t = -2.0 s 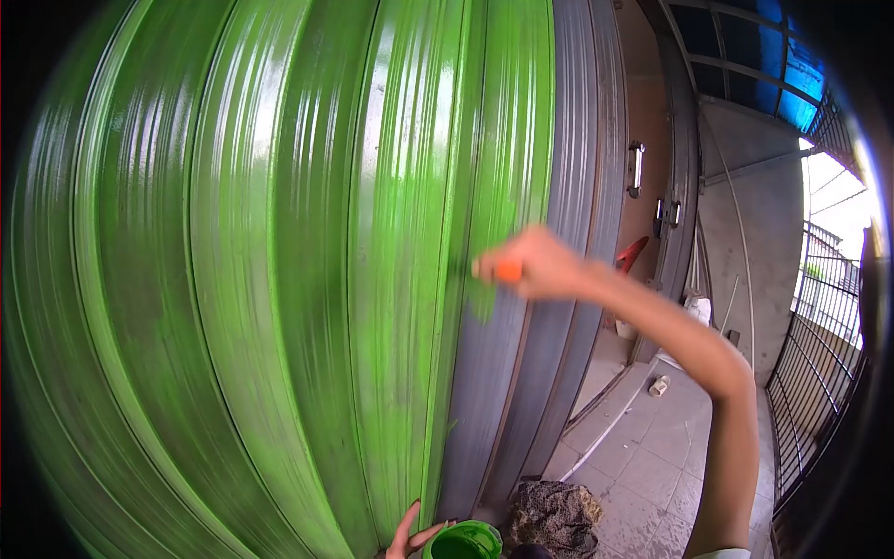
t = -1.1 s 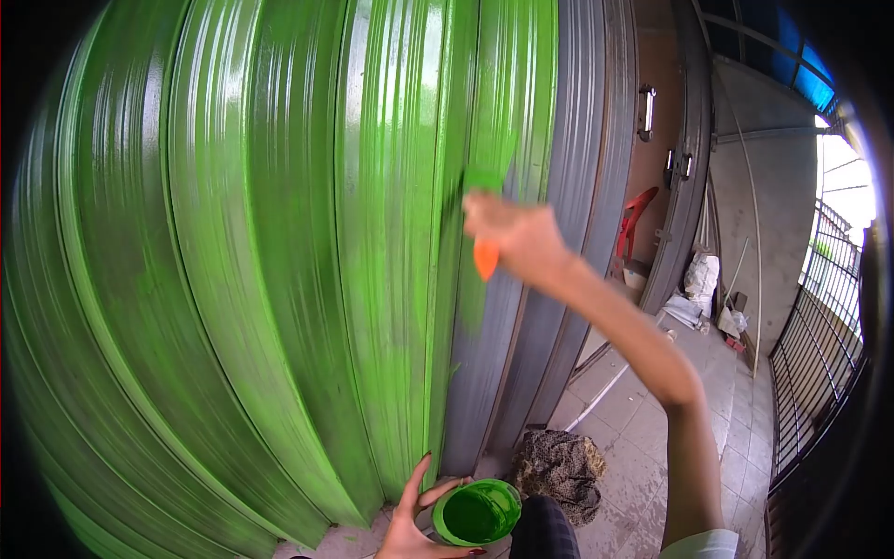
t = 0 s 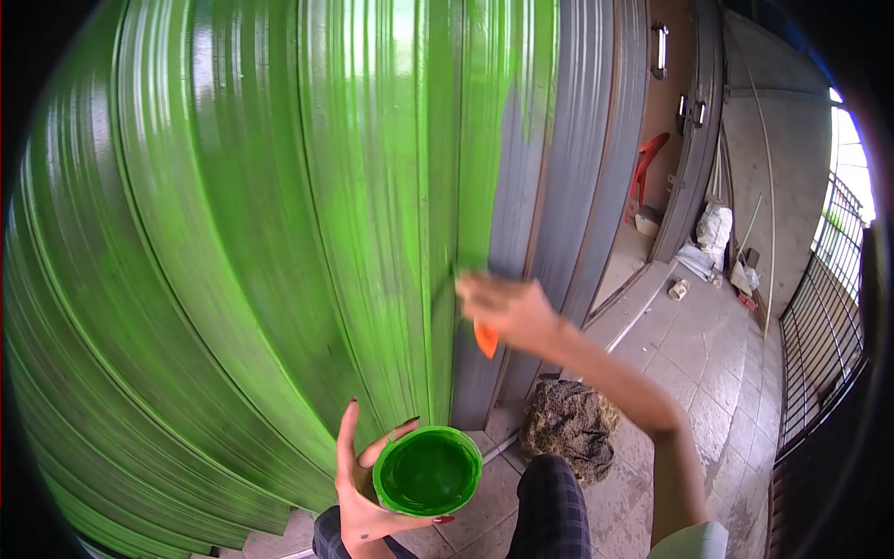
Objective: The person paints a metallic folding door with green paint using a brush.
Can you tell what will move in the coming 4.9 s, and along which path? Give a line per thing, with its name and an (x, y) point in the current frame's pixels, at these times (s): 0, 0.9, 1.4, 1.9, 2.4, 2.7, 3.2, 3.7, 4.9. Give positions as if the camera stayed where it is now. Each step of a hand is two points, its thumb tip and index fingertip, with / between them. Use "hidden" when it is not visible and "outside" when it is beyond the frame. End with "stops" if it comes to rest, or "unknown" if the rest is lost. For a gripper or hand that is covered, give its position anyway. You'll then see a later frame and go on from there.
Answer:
paintbrush with orange-tipped handle: (478, 305) (544, 95) (591, 99) (583, 174) (568, 272) (581, 166) (614, 393) (543, 438) (600, 249)
plastic cup of green paint: (427, 472) (447, 459) (454, 461) (460, 462) (463, 460) (472, 460) (462, 431) (479, 416) (477, 412)
left hand: (450, 518)/(348, 402) (462, 504)/(382, 396) unknown
right hand: (482, 314)/(480, 312) (547, 115)/(545, 114) (587, 116)/(577, 113) (585, 182)/(582, 179) (572, 273)/(574, 272) (580, 179)/(581, 174) (608, 409)/(612, 402) (534, 442)/(521, 438) (592, 260)/(597, 259)

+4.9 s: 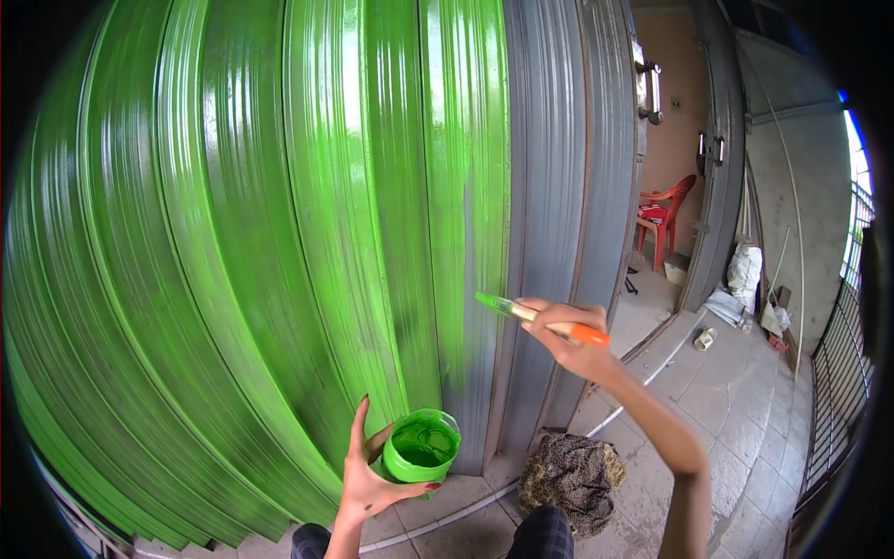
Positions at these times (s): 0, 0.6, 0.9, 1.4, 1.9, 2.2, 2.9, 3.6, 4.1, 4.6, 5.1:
paintbrush with orange-tipped handle: (538, 319) (505, 385) (522, 164) (505, 416) (508, 408) (531, 307) (508, 325) (516, 340) (501, 394) (511, 463) (495, 459)
plastic cup of green paint: (420, 449) (418, 461) (417, 463) (423, 475) (441, 485) (442, 486) (463, 481) (435, 495) (416, 493) (434, 480) (388, 498)
left hand: (436, 485)/(365, 400) (433, 496)/(366, 411) (432, 499)/(366, 415) (431, 507)/(383, 429) (449, 517)/(403, 440) (453, 519)/(397, 442) (476, 507)/(415, 455) (452, 520)/(382, 470) (438, 515)/(361, 472) (456, 506)/(377, 465) (411, 531)/(337, 471)
right hand: (530, 328)/(533, 327) (513, 382)/(509, 381) (524, 186)/(521, 187) (512, 416)/(505, 413) (512, 407)/(511, 410) (526, 320)/(531, 322) (511, 333)/(506, 335) (513, 359)/(509, 361) (504, 402)/(499, 405) (499, 452)/(498, 453) (498, 460)/(497, 461)

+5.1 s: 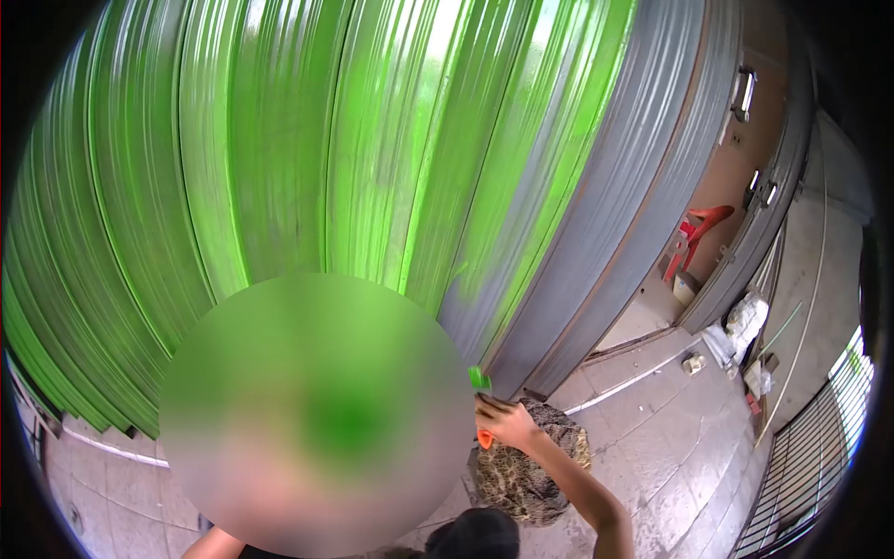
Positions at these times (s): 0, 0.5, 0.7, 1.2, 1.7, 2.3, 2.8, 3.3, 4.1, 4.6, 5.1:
paintbrush with orange-tipped handle: (482, 405) (492, 472) (438, 482) (440, 422) (544, 313) (541, 160) (585, 7) (529, 247) (527, 317) (535, 330) (425, 479)
plastic cup of green paint: (342, 421) (380, 411) (369, 415) (361, 416) (373, 408) (380, 427) (382, 431) (382, 438) stops
left hand: (363, 479)/(279, 359) (366, 439)/(327, 320) (359, 446)/(319, 333) (368, 455)/(322, 327) (375, 458)/(326, 337) (379, 472)/(345, 357) (375, 473)/(350, 366) (375, 476)/(352, 370) (378, 480)/(355, 372) (383, 479)/(357, 368) (379, 468)/(355, 378)
right hand: (485, 408)/(484, 409) (475, 487)/(468, 478) (422, 478)/(397, 468) (411, 441)/(410, 417) (537, 318)/(545, 310) (539, 184)/(533, 169) (587, 31)/(575, 21) (525, 262)/(524, 256) (519, 327)/(522, 334) (517, 348)/(525, 352) (426, 478)/(416, 474)

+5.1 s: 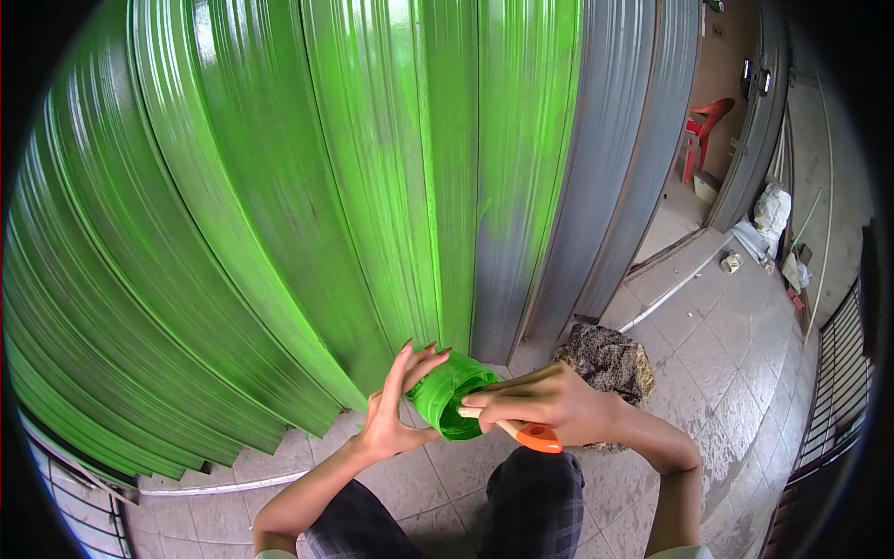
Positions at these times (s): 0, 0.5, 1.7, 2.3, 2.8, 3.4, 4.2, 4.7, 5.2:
paintbrush with orange-tipped handle: (503, 423) (493, 441) (535, 196) (521, 146) (489, 190) (483, 235) (485, 258) (485, 308) (522, 357)
plastic cup of green paint: (453, 395) (454, 397) (445, 379) (447, 380) (442, 386) stops
left hand: (454, 425)/(410, 339) (455, 426)/(421, 353) (458, 424)/(391, 324) (459, 424)/(393, 323) (453, 432)/(384, 327) stops
right hand: (503, 423)/(492, 421) (487, 437)/(482, 434) (534, 228)/(531, 225) (515, 173)/(513, 168) (486, 209)/(487, 205) (482, 246)/(484, 245) (479, 276)/(485, 280) (484, 316)/(483, 313) (527, 356)/(522, 357)

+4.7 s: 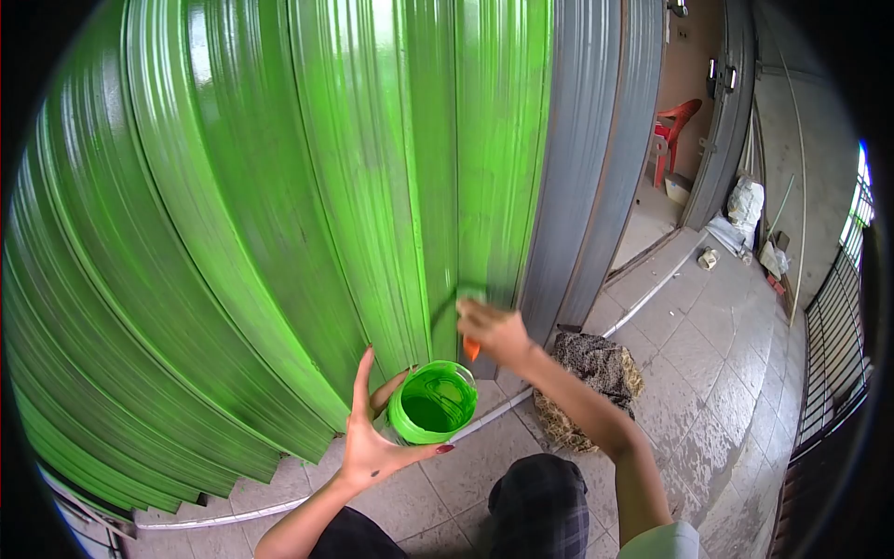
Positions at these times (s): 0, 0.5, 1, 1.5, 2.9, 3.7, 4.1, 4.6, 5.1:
paintbrush with orange-tipped handle: (471, 323) (510, 368) (521, 341) (525, 323) (486, 442) (508, 372) (534, 352) (518, 361) (538, 293)
left hand: (447, 448)/(368, 348) (450, 446)/(374, 347) (458, 441)/(386, 349) (459, 437)/(390, 350) (447, 430)/(400, 360) (452, 434)/(383, 349) (450, 429)/(376, 345) (451, 431)/(380, 348) (452, 432)/(387, 349)
right hand: (470, 331)/(469, 328) (515, 367)/(510, 367) (523, 347)/(524, 350) (522, 341)/(528, 342) (482, 446)/(478, 440) (514, 364)/(524, 359) (536, 357)/(542, 361) (518, 368)/(520, 369) (534, 304)/(542, 309)

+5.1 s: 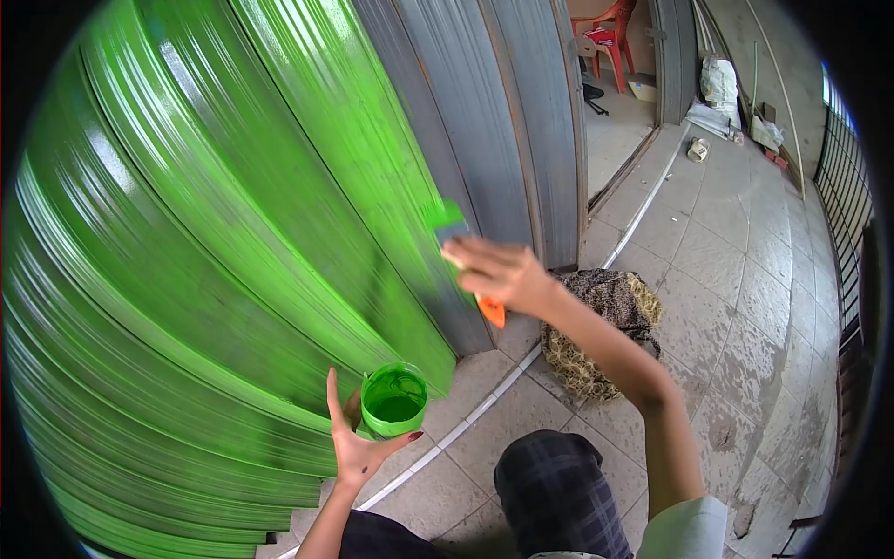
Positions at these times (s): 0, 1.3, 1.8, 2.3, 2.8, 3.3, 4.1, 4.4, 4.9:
paintbrush with orange-tipped handle: (467, 264) (475, 287) (469, 291) (491, 336) (504, 366) (484, 338) (431, 294) (402, 269) (462, 326)
plastic cup of green paint: (393, 401) (376, 416) (365, 426) (379, 425) (383, 423) (385, 418) (346, 412) (352, 410) (345, 408)
left hand: (416, 434)/(331, 370) (404, 449)/(312, 375) (396, 458)/(302, 384) (406, 473)/(310, 397) (409, 473)/(311, 402) (416, 467)/(313, 394) (381, 463)/(285, 388) stops
right hand: (468, 277)/(475, 281) (475, 298)/(478, 304) (468, 302)/(473, 313) (495, 347)/(496, 348) (505, 377)/(506, 373) (483, 352)/(484, 348) (474, 375)/(469, 372) (403, 273)/(402, 280) (462, 356)/(461, 357)

